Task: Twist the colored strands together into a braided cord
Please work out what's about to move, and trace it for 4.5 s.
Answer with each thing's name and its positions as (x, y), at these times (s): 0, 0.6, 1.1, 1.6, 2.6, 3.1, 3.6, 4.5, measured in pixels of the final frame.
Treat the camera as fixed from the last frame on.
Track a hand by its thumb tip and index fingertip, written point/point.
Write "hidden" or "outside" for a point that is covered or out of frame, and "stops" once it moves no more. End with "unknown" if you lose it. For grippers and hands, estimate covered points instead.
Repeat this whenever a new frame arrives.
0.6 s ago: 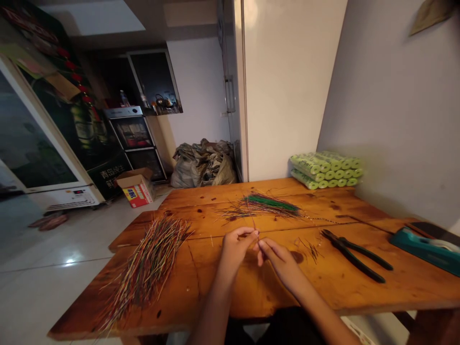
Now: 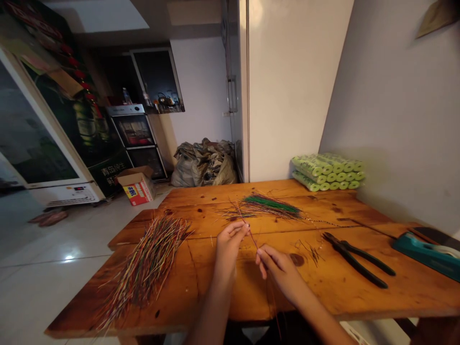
thin red strand: (257, 248) (262, 247) (261, 249) (261, 248) (263, 247) (265, 247) (269, 246) (265, 240)
left hand: (250, 227)/(248, 225) (249, 227)/(247, 223) (247, 227)/(246, 223) (250, 228)/(244, 229) (248, 228)/(246, 229) (257, 233)/(258, 228) (267, 237)/(272, 240) (260, 225)/(261, 226)
right hand: (258, 251)/(257, 269) (263, 247)/(261, 264) (264, 249)/(261, 265) (262, 248)/(261, 265) (265, 250)/(263, 266) (267, 249)/(264, 263) (268, 248)/(265, 261) (310, 224)/(310, 225)

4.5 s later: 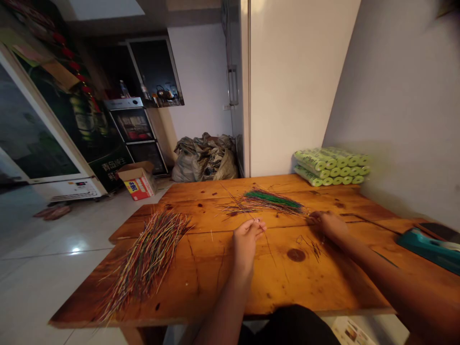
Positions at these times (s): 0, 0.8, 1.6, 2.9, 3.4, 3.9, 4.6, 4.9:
thin red strand: (265, 233) (262, 232) (271, 242) (260, 235) (271, 240) (273, 243) (275, 246) (262, 230)
thin reddish-orange strand: hidden hidden hidden (300, 209) (278, 255) (279, 257) (271, 226) (262, 230)
left hand: (260, 218)/(262, 219) (256, 221)/(259, 219) (265, 226)/(267, 227) (260, 226)/(262, 229) (269, 232)/(273, 231) (273, 235)/(275, 236) (278, 239)/(281, 241) (261, 226)/(265, 224)
right hand: (311, 217)/(311, 218) (329, 205)/(332, 208) (277, 248)/(271, 248) (295, 210)/(296, 212) (294, 253)/(292, 258) (304, 264)/(302, 269) (271, 231)/(271, 236) (302, 219)/(294, 211)

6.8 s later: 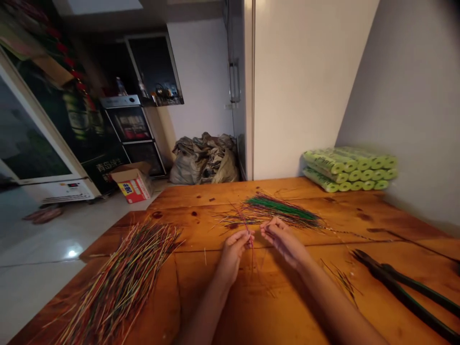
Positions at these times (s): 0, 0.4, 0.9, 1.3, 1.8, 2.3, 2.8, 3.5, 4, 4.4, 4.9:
thin red strand: (250, 237) (253, 241) (253, 241) (252, 240) (251, 238) (253, 240) (253, 243) (250, 240) (251, 242) (254, 249) (251, 243)
thin reddish-orange strand: (250, 237) (253, 241) (253, 241) (252, 240) (251, 238) (253, 240) (253, 243) (250, 240) (251, 242) (254, 249) (251, 243)
left hand: (251, 234)/(254, 232) (253, 237)/(257, 239) (254, 239)/(254, 238) (253, 238)/(254, 238) (251, 238)/(252, 240) (251, 239)/(253, 242) (253, 241)/(251, 242) (249, 235)/(247, 236) (248, 239)/(246, 237) (255, 249)/(253, 244) (252, 240)/(250, 242)
right hand: (267, 225)/(274, 230) (259, 238)/(262, 239) (258, 238)/(258, 239) (256, 238)/(256, 236) (256, 239)/(254, 237) (256, 241)/(254, 242) (255, 239)/(256, 246) (254, 241)/(255, 248) (256, 244)/(257, 250) (257, 247)/(259, 254) (255, 241)/(255, 251)

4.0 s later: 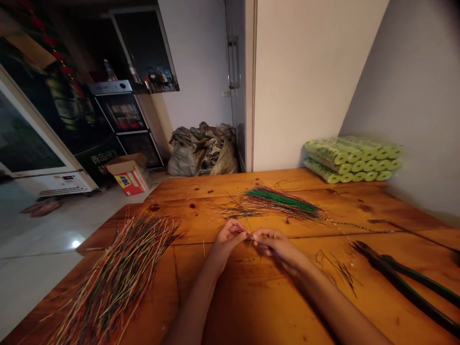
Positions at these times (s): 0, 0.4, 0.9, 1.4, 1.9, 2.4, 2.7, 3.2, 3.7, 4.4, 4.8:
left hand: (247, 233)/(244, 230) (254, 243)/(252, 238) (250, 233)/(249, 235) (248, 234)/(249, 235) (248, 230)/(251, 228) (252, 233)/(251, 231) (251, 235)/(251, 231) (249, 231)/(247, 234) (247, 231)/(249, 225) (247, 232)/(249, 234) (249, 233)/(250, 232)
right hand: (255, 237)/(256, 243) (256, 241)/(258, 247) (254, 235)/(253, 244) (253, 234)/(252, 240) (259, 226)/(260, 233) (255, 231)/(257, 239) (255, 232)/(258, 240) (253, 234)/(255, 242) (255, 233)/(254, 239) (257, 235)/(254, 237) (260, 230)/(258, 234)

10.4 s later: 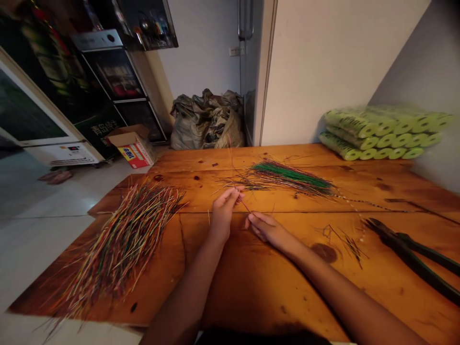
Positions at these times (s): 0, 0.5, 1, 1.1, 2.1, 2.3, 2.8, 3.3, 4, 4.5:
thin red strand: (240, 198) (115, 207) hidden hidden hidden hidden hidden hidden hidden hidden
thin reddish-orange strand: (240, 198) (115, 207) hidden hidden hidden hidden hidden hidden hidden hidden
thin dark strand: hidden hidden hidden hidden hidden hidden (301, 190) (312, 164) (249, 202) (261, 211)
left hand: (237, 190)/(242, 188) (128, 198)/(129, 199) (184, 192)/(173, 199) (239, 195)/(232, 208) (247, 193)/(249, 210) (247, 193)/(249, 210) (251, 195)/(253, 205) (253, 197)/(258, 199) (241, 193)/(246, 190) (262, 206)/(265, 216)

